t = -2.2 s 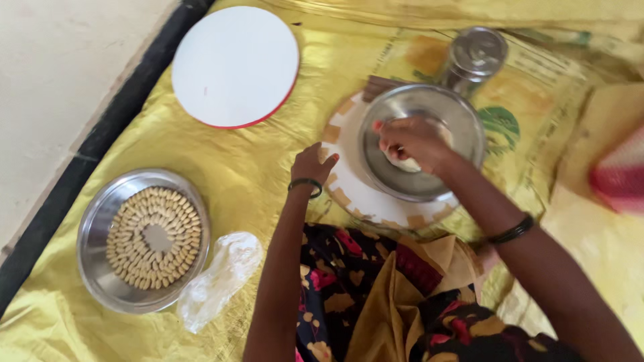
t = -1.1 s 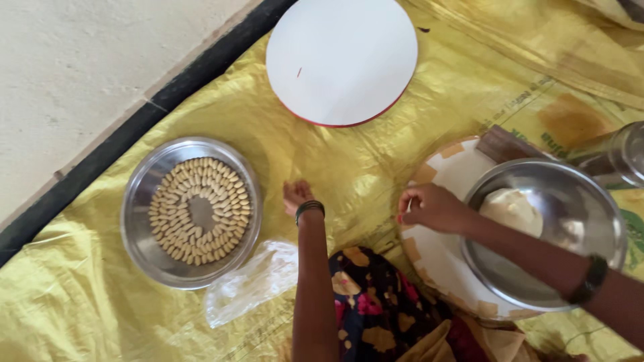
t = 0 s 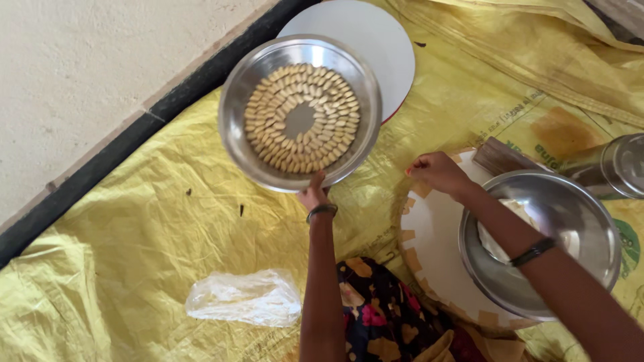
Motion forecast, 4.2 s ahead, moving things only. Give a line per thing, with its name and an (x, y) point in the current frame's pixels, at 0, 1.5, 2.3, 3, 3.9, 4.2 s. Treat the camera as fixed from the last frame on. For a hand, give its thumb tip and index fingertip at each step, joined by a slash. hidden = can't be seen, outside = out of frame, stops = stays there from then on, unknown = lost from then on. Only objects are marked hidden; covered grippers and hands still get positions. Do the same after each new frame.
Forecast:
white round board with red rim: (362, 50) (327, 139) (333, 118) outside outside outside
wide steel plate of shaped dough pieces: (300, 113) (325, 127) (329, 104) outside outside outside
left hand: (321, 173)/(310, 170) (266, 179)/(278, 173) (269, 161)/(266, 165) (449, 164)/(440, 144) outside outside
right hand: (406, 172)/(411, 175) (405, 124)/(401, 130) (407, 126)/(406, 124) outside outside outside

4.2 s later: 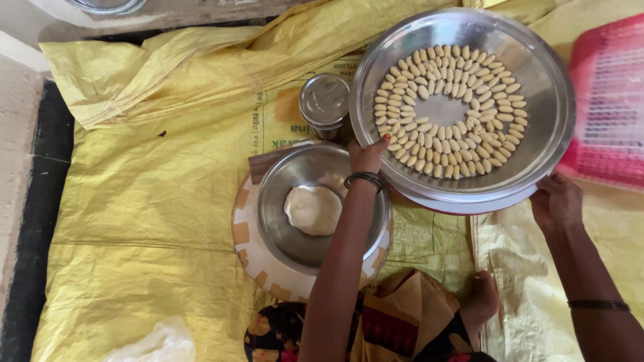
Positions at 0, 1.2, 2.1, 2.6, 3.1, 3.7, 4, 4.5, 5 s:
white round board with red rim: (463, 123) (517, 221) stops
wide steel plate of shaped dough pieces: (462, 106) (522, 215) stops
round board with brown taped edge: (311, 229) (311, 229) (315, 244) (327, 262) (359, 252) (369, 358) (347, 340) (360, 307) (367, 306)
steel mixing bowl: (323, 208) (323, 208) (318, 235) (322, 259) (370, 276) (370, 276) (370, 276) (354, 292) (364, 296)
large lump of pale dough: (313, 210) (313, 210) (312, 236) (319, 258) (356, 274) (356, 274) (356, 274) (350, 288) (357, 294)
small brown wooden slab: (272, 163) (272, 163) (276, 183) (286, 206) (295, 247) (295, 247) (295, 247) (316, 232) (305, 250)
left hand: (389, 136)/(381, 128) (306, 184)/(271, 170) (245, 251)/(250, 249) (251, 242)/(251, 261) (292, 238)/(282, 245) (247, 287)/(223, 282) (274, 281)/(258, 278) (263, 258)/(271, 256) (264, 299)/(274, 294)
right hand: (542, 176)/(536, 169) (532, 191)/(523, 187) (384, 234)/(396, 243) (399, 246)/(406, 256) (479, 228)/(472, 223) outside (484, 309)/(487, 308) (428, 281)/(436, 285) (436, 267)/(446, 265)

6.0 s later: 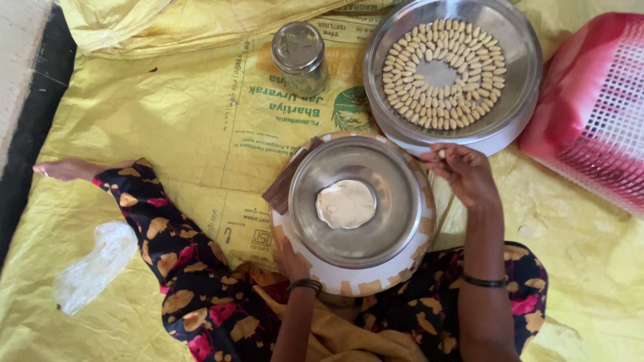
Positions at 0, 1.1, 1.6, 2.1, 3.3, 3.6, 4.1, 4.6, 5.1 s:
steel mixing bowl: (355, 202) (352, 191) (352, 191) (352, 191) (352, 191) (350, 189) (331, 195) (322, 195) (322, 195)
large lump of pale dough: (345, 204) (338, 192) (338, 192) (338, 192) (338, 192) (340, 190) (323, 195) (321, 195) (318, 190)
small piece of dough: (442, 154) hidden hidden (383, 159) (432, 147) hidden hidden hidden hidden
left hand: (285, 235)/(280, 238) (322, 135)/(364, 114) (343, 133)/(386, 121) (344, 130)/(387, 117) (395, 168)/(399, 143) (418, 189)/(395, 155) (376, 168)/(356, 140) (342, 220)/(326, 174) (341, 207)/(319, 174)
right hand: (450, 153)/(438, 150) (377, 200)/(366, 166) (383, 197)/(373, 166) (396, 184)/(384, 154) (435, 150)/(435, 140) (418, 165)/(414, 164) (402, 174)/(399, 168) (409, 157)/(402, 146) (340, 196)/(340, 181)

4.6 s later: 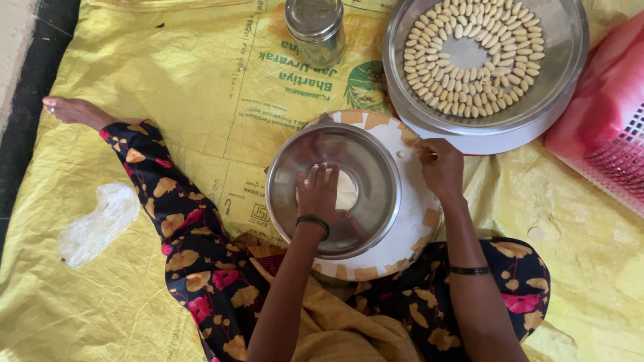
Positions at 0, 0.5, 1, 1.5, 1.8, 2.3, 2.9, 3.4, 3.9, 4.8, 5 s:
large lump of pale dough: (328, 190) (326, 186) (321, 187) (316, 188) (316, 189) (312, 189) (315, 184) (321, 185) (329, 188) (339, 188) (340, 186)
small piece of dough: hidden hidden hidden hidden hidden hidden hidden (363, 168) (426, 149) (433, 163) (438, 160)
left hand: (348, 214)/(335, 166) (348, 201)/(328, 165) (346, 196)/(330, 165) (345, 197)/(337, 169) (344, 200)/(338, 171) (342, 196)/(340, 171) (346, 192)/(339, 170) (350, 187)/(338, 164) (354, 185)/(341, 164) (366, 170)/(348, 151) (411, 176)/(394, 157)
right hand: (426, 154)/(419, 142) (348, 190)/(349, 174) (345, 185)/(353, 186) (348, 181)/(341, 177) (346, 192)/(342, 180) (346, 184)/(348, 185) (350, 188)/(347, 181) (367, 167)/(363, 157) (436, 144)/(430, 141) (431, 168)/(429, 157) (437, 165)/(434, 152)

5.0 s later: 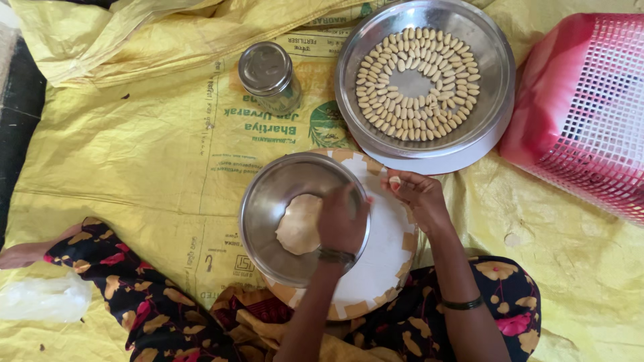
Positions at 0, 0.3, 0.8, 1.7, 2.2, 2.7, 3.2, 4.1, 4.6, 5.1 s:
left hand: (370, 201)/(352, 185) (385, 217)/(360, 182) (397, 189)/(394, 169) (400, 189)/(399, 179) (380, 185)/(387, 172) (384, 183)/(377, 167) (379, 178)/(369, 163) (384, 176)/(379, 155) (375, 179)/(370, 168) (371, 177)/(371, 173)
right hand: (394, 186)/(389, 174) (403, 180)/(398, 173) (405, 181)/(401, 173) (404, 182)/(404, 176) (390, 185)/(387, 177) (391, 183)/(390, 173) (390, 183)/(385, 174) (392, 178)/(392, 164) (382, 184)/(378, 166) (382, 180)/(380, 177)

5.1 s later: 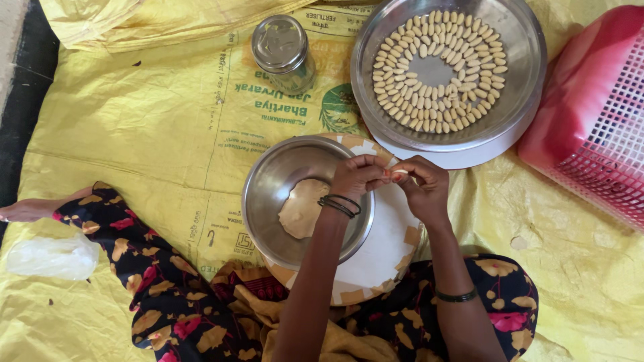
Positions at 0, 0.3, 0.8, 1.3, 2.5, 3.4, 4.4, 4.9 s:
steel mixing bowl: (308, 203) (308, 203) (308, 203) (308, 203) (308, 203) (314, 179) (316, 173) (316, 173)
large lump of pale dough: (306, 208) (306, 208) (307, 206) (302, 204) (302, 204) (312, 186) (312, 180) (313, 180)
small piece of dough: (399, 173) (402, 161) (383, 178) (379, 170) (395, 157) hidden (371, 167) (361, 166)
left hand: (383, 170)/(383, 165) (357, 171)/(356, 167) (334, 180)/(331, 176) (369, 164)/(372, 170) (357, 171)/(355, 173) (329, 176)/(327, 176) (334, 161)/(329, 156) (334, 161)/(331, 155)
right hand: (393, 174)/(392, 171) (400, 164)/(398, 153) (382, 169)/(380, 168) (376, 178)/(374, 161) (389, 158)/(386, 157) (369, 162)/(381, 178) (371, 167)/(368, 159) (366, 171)/(362, 158)

